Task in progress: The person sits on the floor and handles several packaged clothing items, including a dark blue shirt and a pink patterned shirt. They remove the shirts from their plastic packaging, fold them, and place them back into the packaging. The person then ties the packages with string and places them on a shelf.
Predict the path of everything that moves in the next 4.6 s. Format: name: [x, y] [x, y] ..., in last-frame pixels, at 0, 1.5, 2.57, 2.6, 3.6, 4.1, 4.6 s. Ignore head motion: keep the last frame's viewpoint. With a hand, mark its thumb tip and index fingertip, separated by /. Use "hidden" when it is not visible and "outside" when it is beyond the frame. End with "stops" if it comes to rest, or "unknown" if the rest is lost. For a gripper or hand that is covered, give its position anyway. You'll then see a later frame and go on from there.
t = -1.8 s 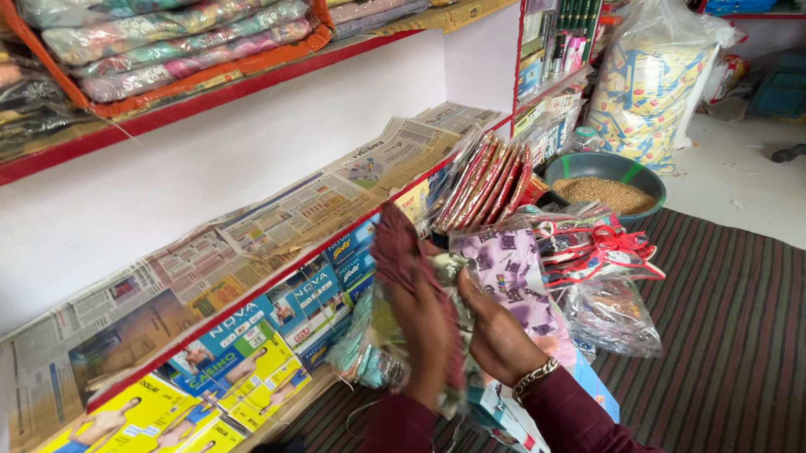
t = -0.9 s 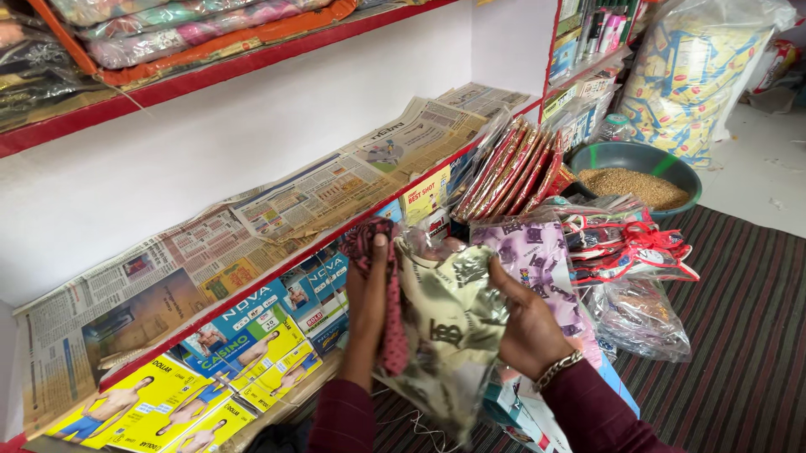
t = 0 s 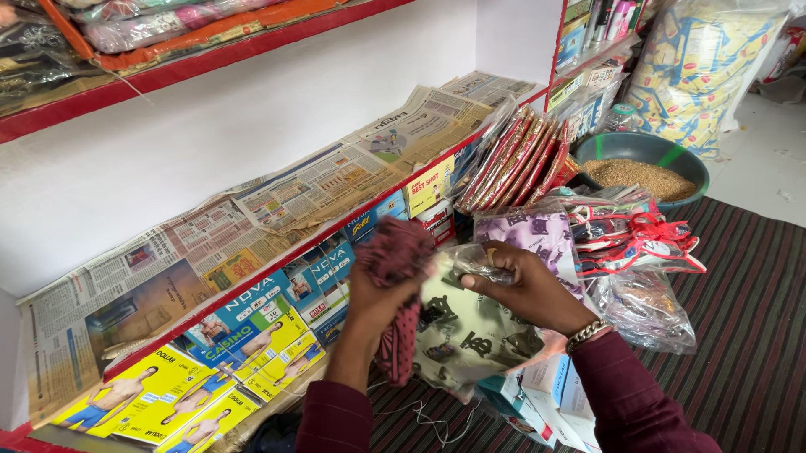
maroon patterned cloth: [398, 274] [439, 245] [442, 259] [430, 252] [396, 308] [437, 254] [461, 278]
cream and black printed shirt in plastic packet: [469, 321] [487, 302] [481, 314] [481, 314] [461, 249] [470, 233] [464, 241]
left hand: [428, 274]/[412, 244] [469, 259]/[427, 231] [463, 251]/[434, 237] [451, 241]/[425, 231] [388, 253]/[376, 274] [467, 270]/[459, 246] [479, 292]/[449, 257]
right hand: [467, 287]/[467, 277] [489, 265]/[470, 250] [513, 292]/[507, 251] [511, 296]/[506, 252] [523, 241]/[502, 237] [517, 237]/[483, 231] [496, 240]/[450, 245]

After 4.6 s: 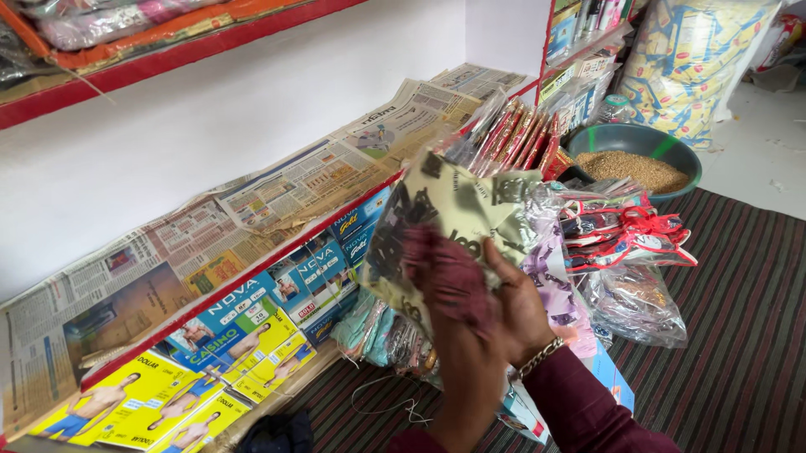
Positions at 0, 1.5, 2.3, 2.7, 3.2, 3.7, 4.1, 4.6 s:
maroon patterned cloth: [451, 277] [492, 291] [417, 258] [421, 262] [366, 292] [384, 312] [350, 288] [361, 247]
cream and black printed shirt in plastic packet: [453, 239] [455, 236] [444, 326] [433, 330] [437, 294] [460, 253] [529, 206] [517, 210]
left hand: [470, 292]/[439, 255] [493, 326]/[489, 294] [416, 218]/[401, 202] [412, 231]/[400, 219] [359, 229]/[355, 236] [401, 252]/[393, 258] [329, 246]/[343, 261] [371, 269]/[332, 239]
right hand: [487, 238]/[439, 244] [522, 224]/[479, 228] [483, 255]/[459, 245] [500, 254]/[455, 259] [508, 240]/[469, 237] [499, 234]/[488, 225] [582, 203]/[551, 193] [560, 208]/[528, 206]

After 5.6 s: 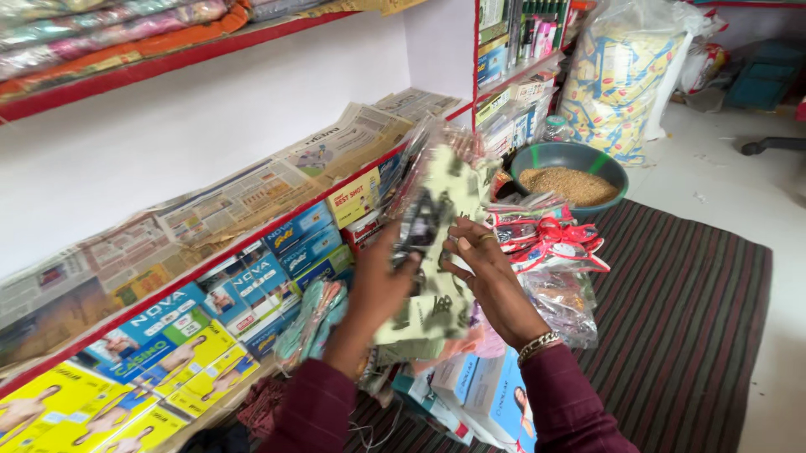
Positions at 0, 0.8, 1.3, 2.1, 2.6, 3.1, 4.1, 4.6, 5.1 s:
cream and black printed shirt in plastic packet: [435, 239] [367, 272] [435, 286] [406, 298] [428, 288] [415, 290] [451, 290] [446, 294] [442, 296]
left hand: [421, 252]/[406, 211] [341, 273]/[342, 270] [415, 284]/[392, 280] [388, 295]/[387, 306] [411, 277]/[403, 281] [400, 275]/[401, 293] [370, 322]/[377, 336] [392, 305]/[382, 310] [382, 287]/[394, 293]
right hand: [465, 242]/[459, 219] [433, 253]/[425, 245] [468, 277]/[472, 282] [431, 303]/[462, 280] [451, 301]/[482, 282] [432, 306]/[459, 289] [464, 297]/[491, 295] stops

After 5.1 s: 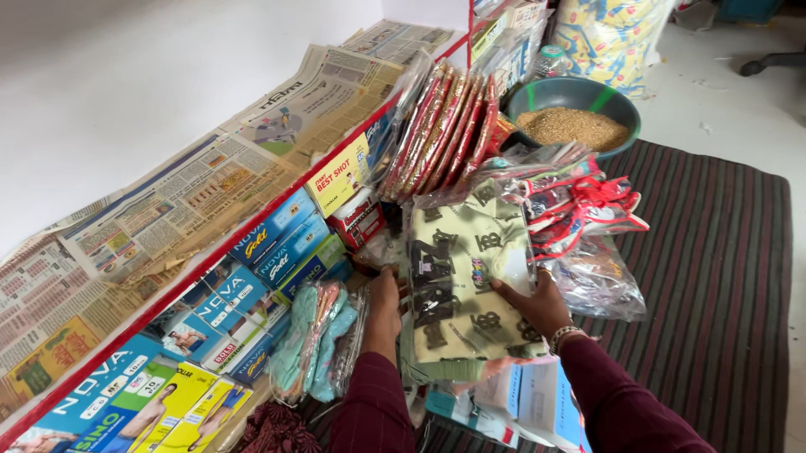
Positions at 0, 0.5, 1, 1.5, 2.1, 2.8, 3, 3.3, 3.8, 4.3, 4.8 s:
cream and black printed shirt in plastic packet: [469, 279] [466, 274] [462, 265] [465, 267] [469, 263] [464, 282] [458, 281] [411, 293] [361, 325] [368, 316] [368, 316]
thin red string: hidden hidden hidden hidden hidden hidden hidden hidden hidden [404, 288] [421, 286]
left hand: [387, 270]/[402, 274] [429, 268]/[396, 277] [400, 249]/[398, 264] [395, 258]/[396, 265] [420, 255]/[413, 252] [406, 229]/[409, 233] [404, 231]/[407, 239] [364, 241]/[369, 247] [317, 301]/[320, 301] [396, 300]/[394, 296] [414, 285]/[416, 286]
right hand: [495, 286]/[529, 275] [551, 280]/[546, 268] [528, 266]/[528, 258] [526, 251]/[530, 260] [506, 230]/[517, 237] [491, 264]/[507, 267] [486, 261]/[501, 264] [444, 270]/[457, 273] [395, 299]/[410, 301] [416, 287]/[431, 286] [427, 293]/[437, 294]

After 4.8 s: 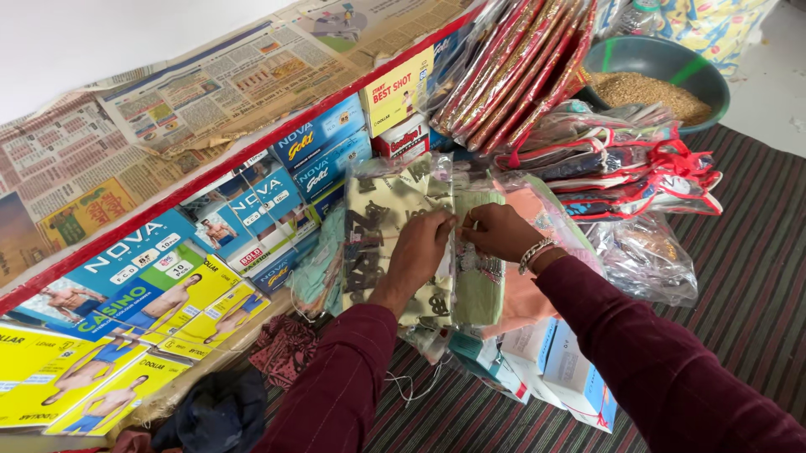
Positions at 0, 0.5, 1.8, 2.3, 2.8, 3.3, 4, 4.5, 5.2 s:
cream and black printed shirt in plastic packet: [398, 242] [398, 242] [398, 242] [398, 242] [398, 242] [398, 242] [387, 229] [391, 235] [405, 231]
thin red string: [456, 225] [449, 230] [449, 235] [451, 235] [451, 236] [428, 240] [428, 223] stops
left hand: [450, 222]/[451, 224] [455, 238]/[453, 236] [450, 225]/[437, 214] [438, 239]/[447, 233] [449, 239]/[450, 235] [413, 242]/[412, 247] [417, 251]/[419, 244] [426, 211]/[432, 211] [387, 195]/[393, 212]
right hand: [460, 234]/[470, 238] [456, 233]/[459, 229] [454, 241]/[454, 235] [459, 233]/[458, 232] [456, 238]/[454, 238] [457, 230]/[453, 231] [456, 219]/[452, 225] [465, 212]/[460, 219] [488, 186]/[487, 200]

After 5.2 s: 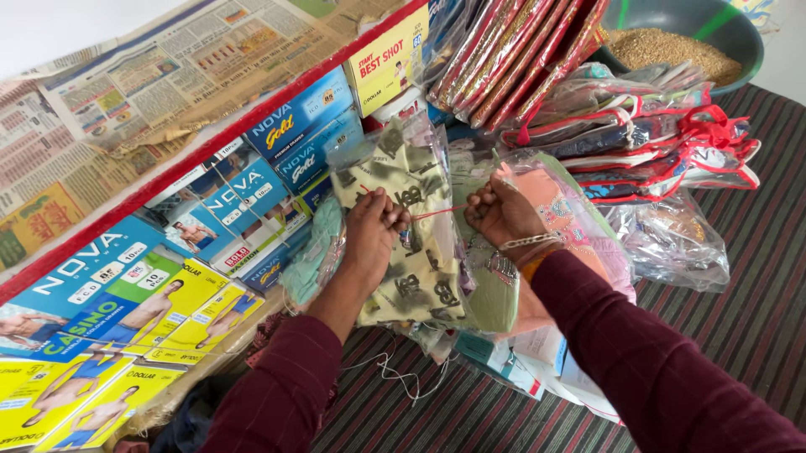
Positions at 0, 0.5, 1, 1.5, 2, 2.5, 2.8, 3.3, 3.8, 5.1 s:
cream and black printed shirt in plastic packet: [403, 226] [413, 219] [421, 217] [417, 224] stops
thin red string: [435, 213] [443, 210] [454, 208] [457, 206] [461, 203] [464, 200] [468, 196] [467, 200] [463, 208] [464, 217]
left hand: [382, 187]/[389, 207] [409, 162]/[419, 182] [416, 168]/[419, 189] [469, 160]/[464, 168] [482, 169]/[477, 160] [464, 210]/[464, 203] [463, 210]/[458, 200] [462, 210]/[463, 204] [460, 212]/[462, 208] [469, 237]/[456, 225]
right hand: [494, 172]/[493, 188] [483, 154]/[483, 175] [488, 156]/[494, 177] [463, 195]/[465, 192] [471, 192]/[473, 204] [473, 194]/[476, 214] [500, 167]/[495, 183] [473, 179]/[460, 161] [469, 221]/[466, 206] [470, 217]/[473, 210]

